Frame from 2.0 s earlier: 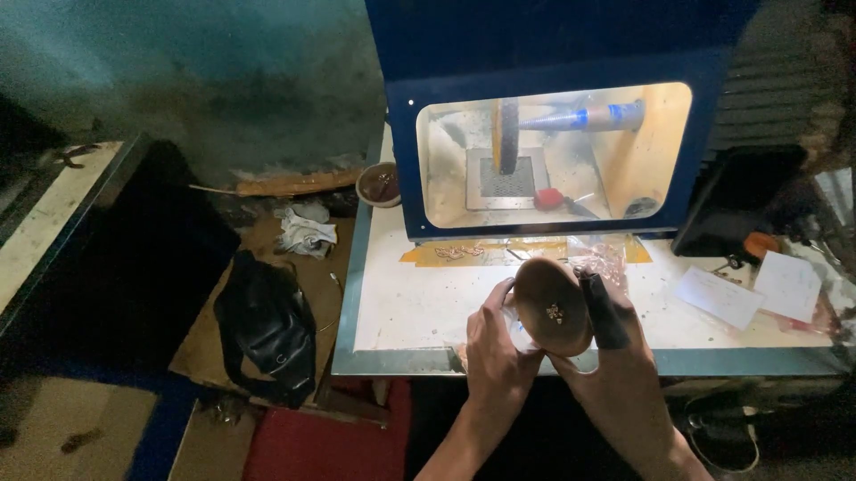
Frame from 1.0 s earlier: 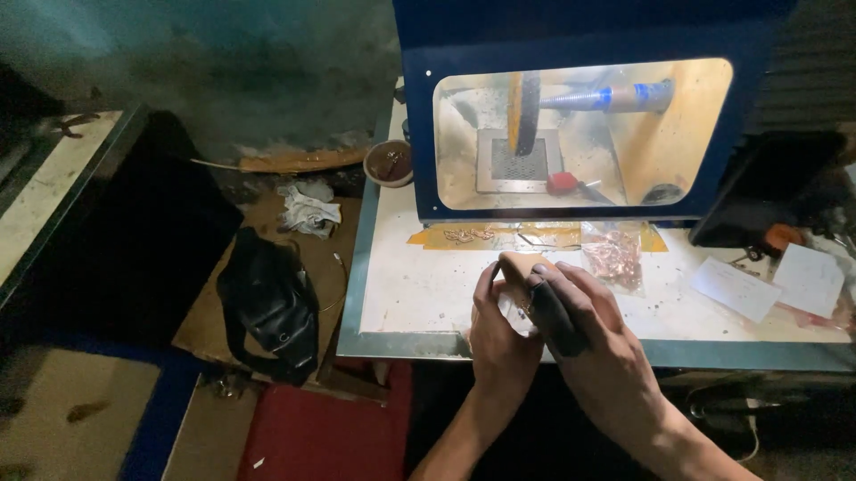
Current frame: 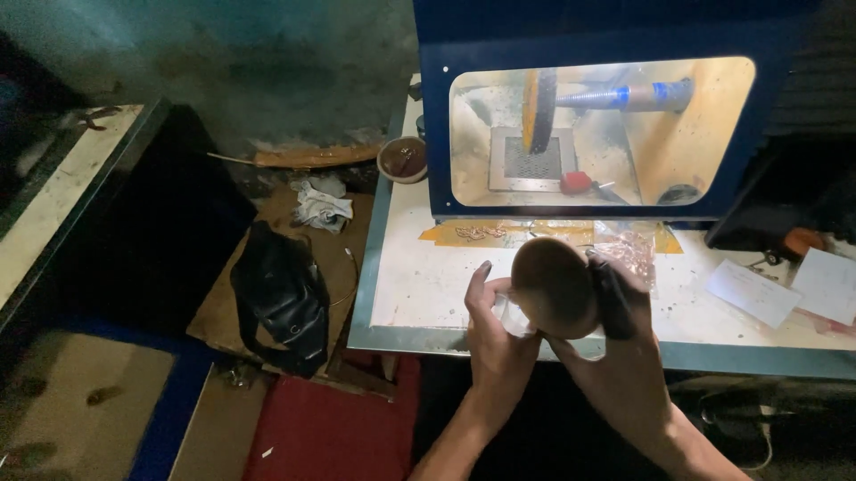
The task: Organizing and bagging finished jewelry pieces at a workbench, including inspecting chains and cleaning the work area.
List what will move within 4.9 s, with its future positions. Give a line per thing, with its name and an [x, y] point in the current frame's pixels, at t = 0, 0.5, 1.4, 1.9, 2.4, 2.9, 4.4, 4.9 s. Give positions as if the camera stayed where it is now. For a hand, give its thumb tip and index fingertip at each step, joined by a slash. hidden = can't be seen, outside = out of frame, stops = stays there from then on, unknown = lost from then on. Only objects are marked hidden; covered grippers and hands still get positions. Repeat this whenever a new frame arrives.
small orange bowl: [554, 287] [464, 300] [406, 223] stops
zip bag of jewelry pieces with blue marking: [510, 315] [365, 351] [448, 327] [528, 347] [548, 342] [541, 347] [567, 350] [604, 365]
left hand: [556, 312]/[485, 266] [381, 326]/[311, 315] [485, 309]/[418, 275] [508, 332]/[496, 299] [515, 335]/[488, 313] [510, 327]/[478, 306] [566, 349]/[545, 304] [597, 332]/[562, 277]
right hand: [547, 329]/[600, 261] [454, 346]/[486, 267] [508, 340]/[510, 289] [552, 344]/[581, 315] [584, 335]/[603, 301] [579, 330]/[592, 293] [578, 350]/[598, 309] [617, 379]/[639, 366]

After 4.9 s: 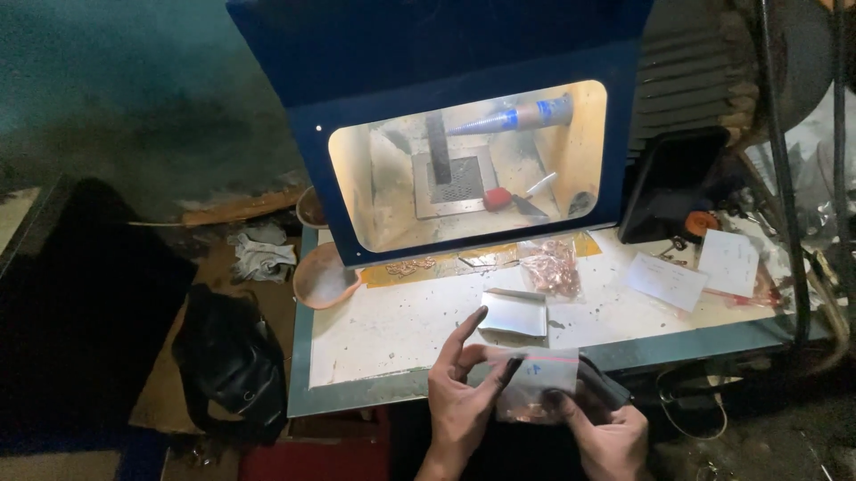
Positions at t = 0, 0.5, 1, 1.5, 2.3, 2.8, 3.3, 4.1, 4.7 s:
zip bag of jewelry pieces with blue marking: [536, 386] [592, 267] [561, 275] stops
small metal scoop tray: [514, 314] [516, 320] [429, 331] [396, 344] [394, 343] [380, 346] [338, 357] stops
small zip bag with paper slip: [666, 282] [666, 282] [666, 282] [667, 285] [684, 287] [510, 314] [473, 311] [461, 320] [459, 321]
left hand: [516, 360]/[480, 307] [513, 346]/[491, 268] [434, 359]/[396, 297] [396, 375]/[351, 322] [399, 372]/[346, 322] [384, 373]/[326, 319] [355, 379]/[289, 344] [482, 353]/[423, 282] [467, 346]/[430, 285]
right hand: [555, 395]/[576, 375] [585, 287]/[629, 252] [584, 304]/[613, 271] [664, 322]/[707, 309] [716, 317]/[769, 293] [551, 324]/[579, 288] [519, 326]/[528, 316] [518, 342]/[535, 292] [510, 343]/[524, 307]

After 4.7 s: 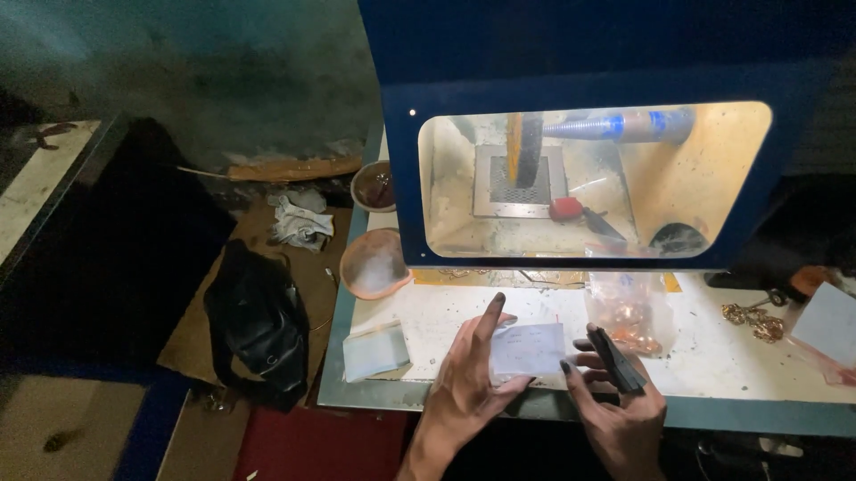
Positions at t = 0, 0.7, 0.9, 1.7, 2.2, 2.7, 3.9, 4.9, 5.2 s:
small zip bag with paper slip: [528, 350] [528, 349] [529, 349] [521, 358] [520, 345] [513, 347] stops
thin rose-gold chain: [461, 273] [461, 273] [461, 273] [461, 273] [461, 273] [463, 272] [514, 282] [508, 285] [507, 289]
left hand: [529, 377]/[495, 300] [533, 373]/[497, 300] [534, 374]/[498, 298] [532, 405]/[508, 306] [524, 378]/[504, 327] [538, 372]/[499, 323] [496, 288]/[492, 273] [493, 282]/[488, 276] [492, 284]/[487, 277]
right hand: [565, 373]/[588, 337] [569, 370]/[584, 340] [571, 371]/[600, 320] [561, 385]/[581, 325] [541, 313]/[543, 308] [497, 269]/[477, 229] [532, 282]/[512, 244] [529, 307]/[533, 258] [529, 309]/[534, 266]

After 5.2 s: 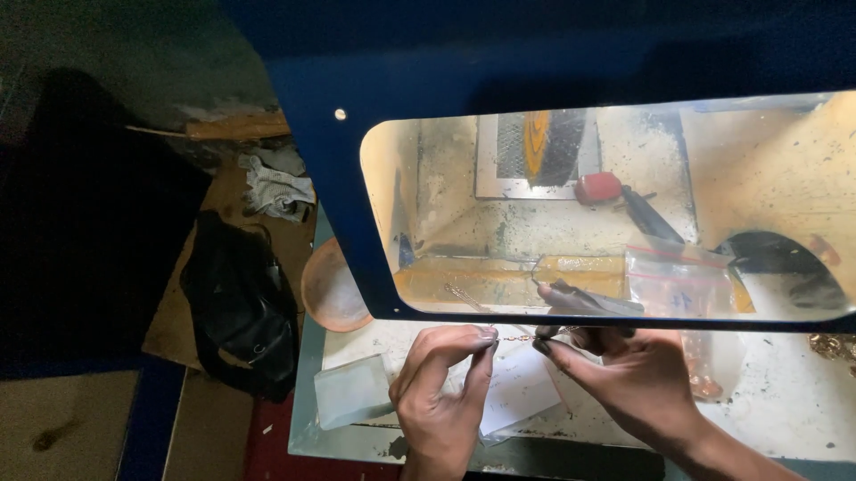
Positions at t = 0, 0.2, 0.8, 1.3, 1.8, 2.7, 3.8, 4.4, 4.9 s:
thin rose-gold chain: [516, 338] [515, 337] [512, 336] [513, 337] [513, 337] [512, 338] [518, 349] [504, 338] [512, 395]
left hand: [495, 342]/[488, 338] [494, 343]/[484, 337] [489, 341]/[484, 334] [488, 341]/[485, 334] [483, 342]/[482, 334] [471, 343]/[478, 332] [470, 344]/[477, 333] [448, 371]/[437, 362] outside/[427, 474]
right hand: [544, 347]/[553, 286] [546, 348]/[559, 285] [544, 346]/[551, 290] [545, 345]/[551, 291] [548, 342]/[553, 290] [556, 330]/[556, 291] [559, 330]/[554, 293] [565, 355]/[571, 310] [593, 421]/[612, 395]

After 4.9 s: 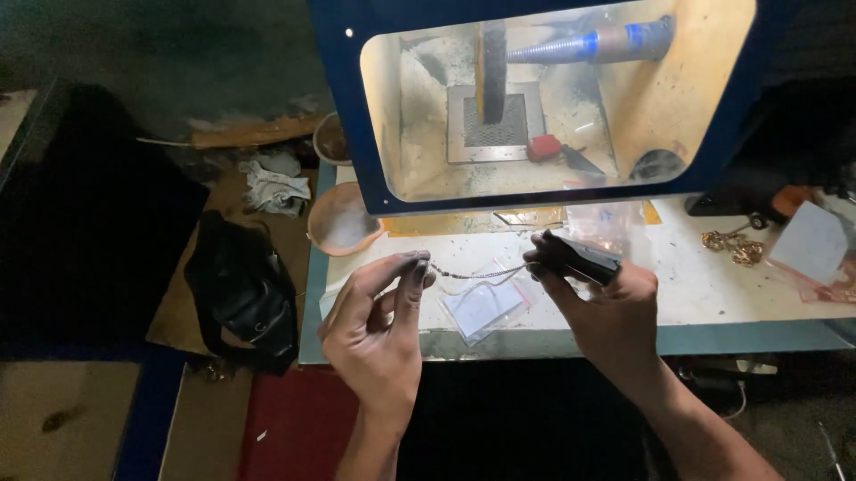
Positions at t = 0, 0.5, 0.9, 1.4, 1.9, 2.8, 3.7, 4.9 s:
small zip bag with paper slip: [811, 244] [811, 244] [805, 243] [672, 393] [583, 406] [524, 406] [502, 400] [529, 383]
thick gold link chain: [733, 246] [733, 246] [733, 246] [733, 246] [733, 246] [711, 255] [721, 258] [697, 263]
left hand: [423, 275]/[412, 258] [422, 322]/[419, 308] [422, 356]/[419, 345] [522, 385]/[534, 355] [527, 403]/[524, 357] [480, 405]/[483, 363] [464, 406]/[467, 371] [501, 393]/[495, 353]
right hand: [534, 269]/[543, 242] [651, 313]/[678, 300] [773, 283]/[809, 281] [729, 361]/[790, 338] [646, 367]/[672, 331] [707, 275]/[733, 262] [728, 283]/[765, 282] [722, 271]/[763, 201]

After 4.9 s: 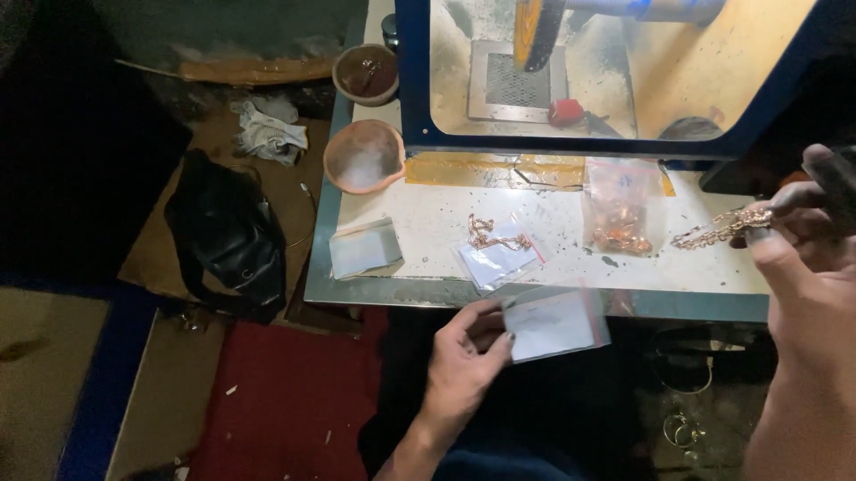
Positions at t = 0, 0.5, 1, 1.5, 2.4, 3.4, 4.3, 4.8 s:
small zip bag with paper slip: [555, 325] [598, 288] stops
thick gold link chain: [726, 224] [617, 243] [593, 293] [540, 352] [482, 375] [492, 365] [551, 366] [554, 354]
left hand: [517, 339]/[512, 301] [562, 278]/[553, 249] [569, 315]/[576, 296] [488, 330]/[503, 318] [434, 345]/[444, 339] [429, 354]/[440, 348] [459, 351]/[455, 343] [452, 357]/[450, 346]
right hand: [756, 229]/[810, 161] [643, 243]/[675, 179] [632, 287]/[649, 224] [580, 333]/[579, 289] [535, 391]/[537, 343] [571, 371]/[560, 326] [642, 368]/[653, 345] [649, 351]/[663, 330]

